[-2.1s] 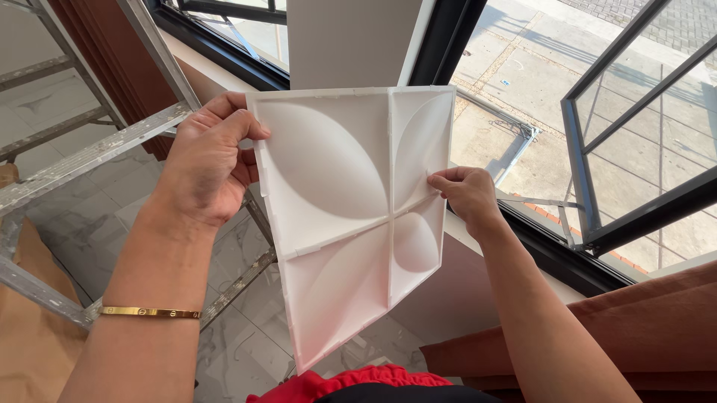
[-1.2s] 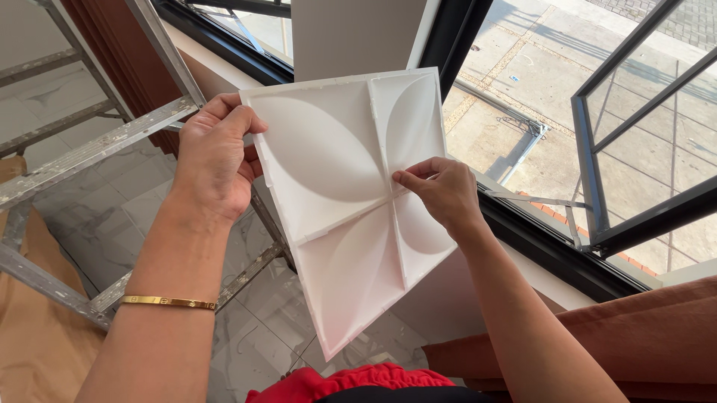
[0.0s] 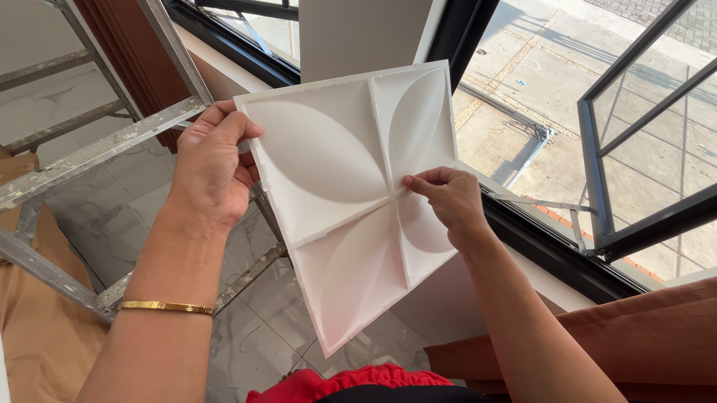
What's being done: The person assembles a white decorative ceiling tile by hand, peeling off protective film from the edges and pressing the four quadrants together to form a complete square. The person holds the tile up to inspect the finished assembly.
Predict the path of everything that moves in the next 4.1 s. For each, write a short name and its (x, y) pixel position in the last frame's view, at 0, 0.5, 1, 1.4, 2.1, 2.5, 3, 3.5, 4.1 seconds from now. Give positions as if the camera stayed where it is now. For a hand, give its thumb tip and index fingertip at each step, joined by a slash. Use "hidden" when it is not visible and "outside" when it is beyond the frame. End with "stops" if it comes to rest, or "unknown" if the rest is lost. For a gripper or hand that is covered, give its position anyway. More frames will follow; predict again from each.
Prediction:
white embossed ceiling tile: (364, 193) (376, 213) (408, 246) (404, 253) (383, 267) stops
left hand: (256, 125)/(251, 109) (244, 123)/(242, 107) (385, 164)/(376, 128) (390, 164)/(398, 156) (399, 178)/(410, 167) (405, 181)/(413, 170) (409, 183)/(418, 172) (412, 184)/(421, 173) (411, 178)/(416, 173)
right hand: (405, 181)/(414, 186) (486, 130)/(521, 107) (445, 167)/(459, 119) (444, 174)/(458, 130) (424, 166)/(423, 166) (425, 169)/(426, 170) (437, 168)/(430, 173) (438, 169)/(430, 171) (432, 169)/(435, 172)

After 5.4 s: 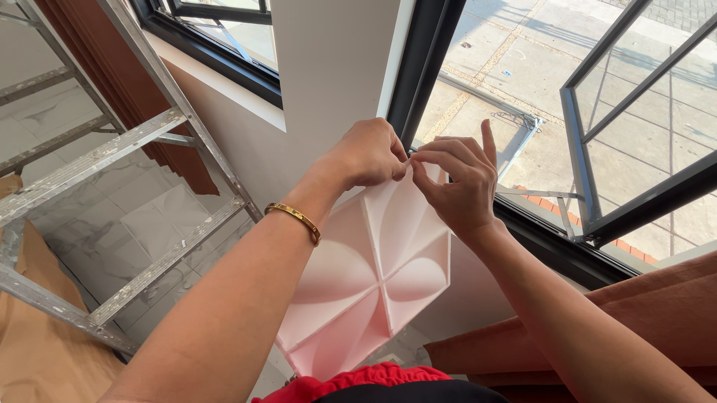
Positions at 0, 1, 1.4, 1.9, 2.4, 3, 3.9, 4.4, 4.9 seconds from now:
white embossed ceiling tile: (372, 269) (372, 272) (369, 273) (375, 259) (391, 215) (405, 220) (408, 213) (407, 213) (401, 186)
left hand: (396, 177)/(403, 170) (394, 179)/(401, 174) (396, 179)/(400, 172) (394, 170)/(394, 165) (421, 143)/(419, 139) (427, 124)/(423, 125) (421, 130)/(423, 122) (424, 121)/(419, 117) (312, 114)/(304, 101)
right hand: (414, 161)/(416, 164) (416, 162)/(415, 165) (414, 164)/(414, 165) (429, 155)/(429, 154) (431, 132)/(425, 134) (439, 112)/(442, 107) (441, 105)/(442, 101) (432, 109)/(439, 112) (603, 153)/(608, 150)

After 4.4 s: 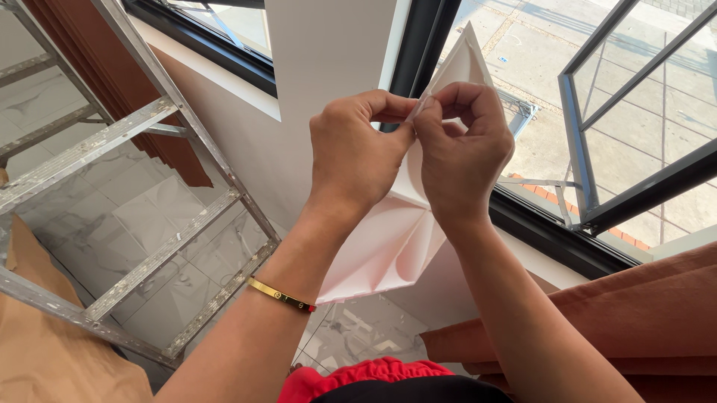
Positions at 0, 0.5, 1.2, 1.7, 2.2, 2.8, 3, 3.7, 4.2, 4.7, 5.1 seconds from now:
white embossed ceiling tile: (406, 206) (399, 178) (372, 164) (404, 227) (401, 202) (385, 232) (386, 240) (382, 246) (383, 252) (377, 251) (376, 254)
left hand: (423, 111)/(418, 107) (307, 105)/(299, 91) (245, 149)/(234, 141) (391, 168)/(395, 130) (371, 170)/(381, 154) (372, 188)/(375, 172) (370, 195)/(372, 177) (364, 201)/(357, 183) (358, 212)/(358, 191) (363, 207)/(361, 195) (365, 211)/(362, 195)
right hand: (431, 99)/(439, 102) (605, 144)/(610, 140) (474, 168)/(484, 134) (458, 169)/(446, 129) (422, 155)/(419, 148) (384, 169)/(386, 165) (383, 172)/(385, 169) (368, 181)/(369, 175) (367, 184)/(369, 181) stops

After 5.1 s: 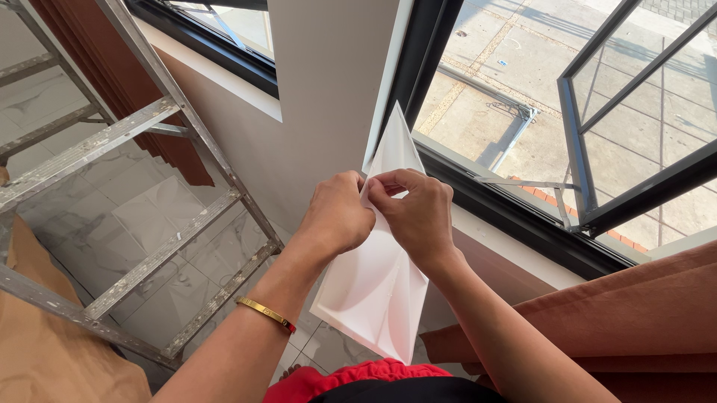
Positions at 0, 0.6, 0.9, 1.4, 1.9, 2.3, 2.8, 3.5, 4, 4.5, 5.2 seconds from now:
white embossed ceiling tile: (379, 252) (375, 250) (381, 250) (388, 228) (380, 225) (382, 223) (382, 224) (381, 229) (383, 239) (363, 212) (399, 228)
left hand: (367, 209)/(365, 193) (366, 214)/(365, 195) (367, 211)/(367, 191) (353, 216)/(354, 158) (359, 212)/(371, 156) (360, 210)/(375, 156) (365, 206)/(384, 152) (371, 203)/(376, 151) (365, 219)/(368, 162) (317, 200)/(309, 142) (348, 226)/(349, 190)
right hand: (373, 183)/(373, 182) (372, 187)/(377, 189) (377, 186)/(388, 189) (455, 159)/(458, 165) (379, 155)/(377, 159) (385, 152)/(381, 156) (391, 149)/(388, 155) (385, 157)/(384, 159) (375, 161)/(378, 169) (528, 185)/(535, 192) (418, 117)/(416, 108)

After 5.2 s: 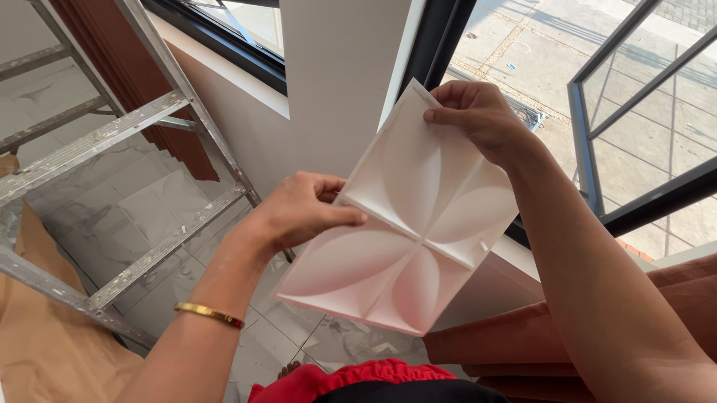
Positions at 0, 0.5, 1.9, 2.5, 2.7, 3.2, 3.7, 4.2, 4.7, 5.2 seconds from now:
white embossed ceiling tile: (406, 226) (389, 227) (385, 223) (384, 222) (385, 222) (382, 223) (381, 219) (383, 211) (379, 228) (376, 236)
left hand: (355, 222)/(356, 187) (370, 161)/(373, 135) (385, 144)/(381, 133) (377, 155)/(382, 133) (378, 157)/(382, 136) (379, 153)/(381, 138) (380, 152)/(382, 137) (378, 161)/(383, 141) (378, 161)/(381, 145) (382, 155)/(378, 145)
right hand: (427, 116)/(425, 107) (417, 108)/(431, 93) (390, 130)/(387, 135) (392, 133)/(390, 136) (392, 135)/(389, 137) (393, 132)/(387, 137) (396, 130)/(387, 135) (398, 133)/(388, 139) (397, 137)/(387, 143) (389, 137)/(383, 142)

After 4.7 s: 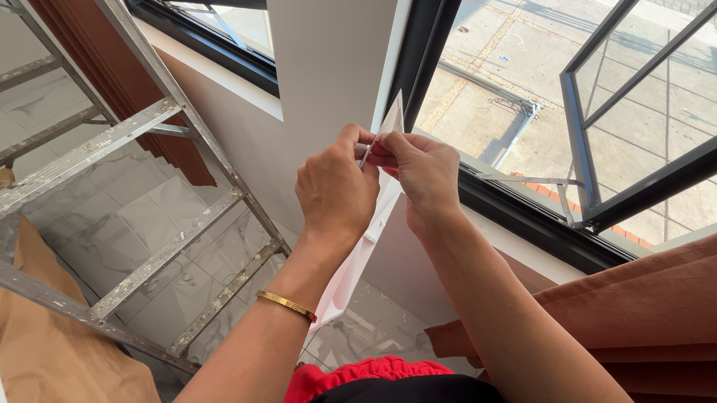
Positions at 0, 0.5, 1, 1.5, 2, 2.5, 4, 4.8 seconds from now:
white embossed ceiling tile: (372, 228) (369, 236) (365, 239) (381, 242) (381, 248) (369, 237) (358, 245) (355, 246)
left hand: (368, 161)/(371, 145) (372, 154)/(368, 144) (353, 168)/(353, 148) (370, 174)/(365, 157) (387, 136)/(390, 121) (394, 117)/(388, 122) (384, 131)/(381, 137) (389, 126)/(383, 134)
right hand: (386, 136)/(378, 143) (378, 136)/(373, 141) (485, 107)/(484, 113) (415, 142)/(414, 140) (404, 138)/(404, 120) (401, 110)/(401, 104) (391, 123)/(390, 118) (392, 123)/(392, 117)

